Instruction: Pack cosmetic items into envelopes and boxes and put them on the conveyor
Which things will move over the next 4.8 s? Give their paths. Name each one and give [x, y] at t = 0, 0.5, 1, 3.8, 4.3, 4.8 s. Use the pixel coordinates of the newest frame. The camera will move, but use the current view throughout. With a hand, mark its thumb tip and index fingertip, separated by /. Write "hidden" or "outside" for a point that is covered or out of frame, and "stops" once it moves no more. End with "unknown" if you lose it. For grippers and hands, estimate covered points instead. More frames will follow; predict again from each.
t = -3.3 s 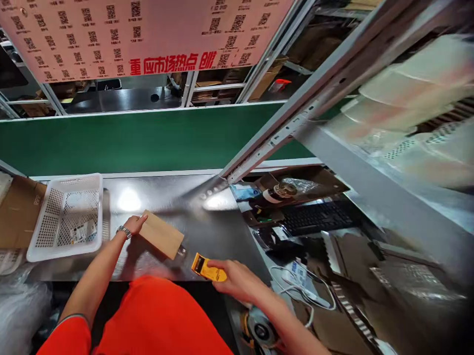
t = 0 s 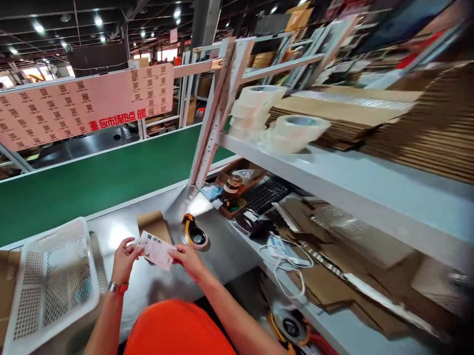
small brown cardboard box: [154, 229] [154, 229] [154, 229] [146, 199] [118, 171] [118, 171]
white shipping label: [156, 249] [145, 248] [149, 246] [139, 198] [118, 168] [118, 168]
white perforated plastic basket: [53, 281] [53, 281] [53, 281] [53, 281] [61, 268] [67, 256]
left hand: [146, 248]/[139, 241] [155, 251]/[153, 255] [157, 250]/[155, 252] [148, 333]/[146, 341] unknown
right hand: [165, 250]/[167, 255] [165, 251]/[162, 256] [167, 252]/[165, 256] [155, 232]/[147, 226] unknown

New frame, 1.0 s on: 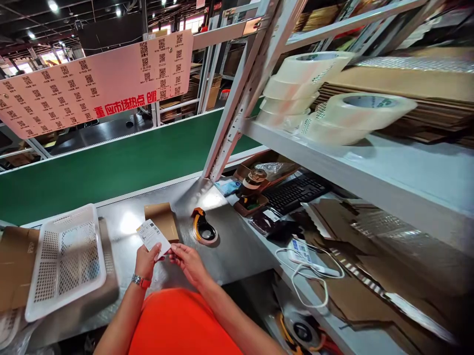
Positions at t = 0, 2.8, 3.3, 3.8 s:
small brown cardboard box: [161, 222] [154, 190] [129, 159] [129, 159]
white shipping label: [153, 238] [148, 188] [129, 156] [129, 156]
white perforated plastic basket: [67, 259] [67, 259] [73, 248] [78, 239]
left hand: [162, 242]/[160, 243] [149, 315]/[147, 320] unknown
right hand: [171, 246]/[169, 248] [161, 224]/[154, 216] unknown

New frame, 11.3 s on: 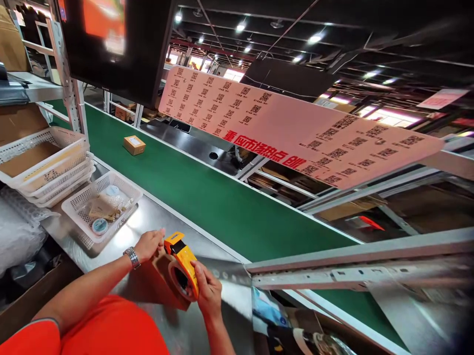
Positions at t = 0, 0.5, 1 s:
left hand: [165, 230]/[166, 241] [146, 226]/[146, 234] [147, 246]/[144, 244]

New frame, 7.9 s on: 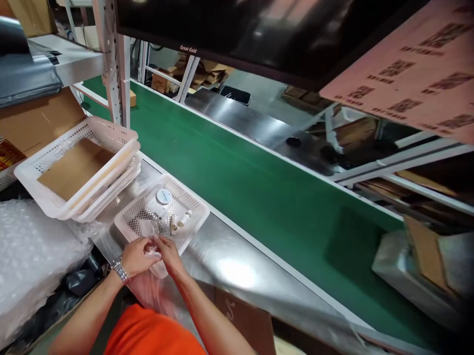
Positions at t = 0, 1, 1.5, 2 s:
clear bubble wrap pouch: [150, 240] [131, 244] [143, 225] [179, 245]
round white jar with blue label: [164, 197] hidden hidden [225, 288]
left hand: [155, 253]/[153, 249] [127, 239]/[125, 231] [140, 228]/[138, 225] [181, 246]/[178, 246]

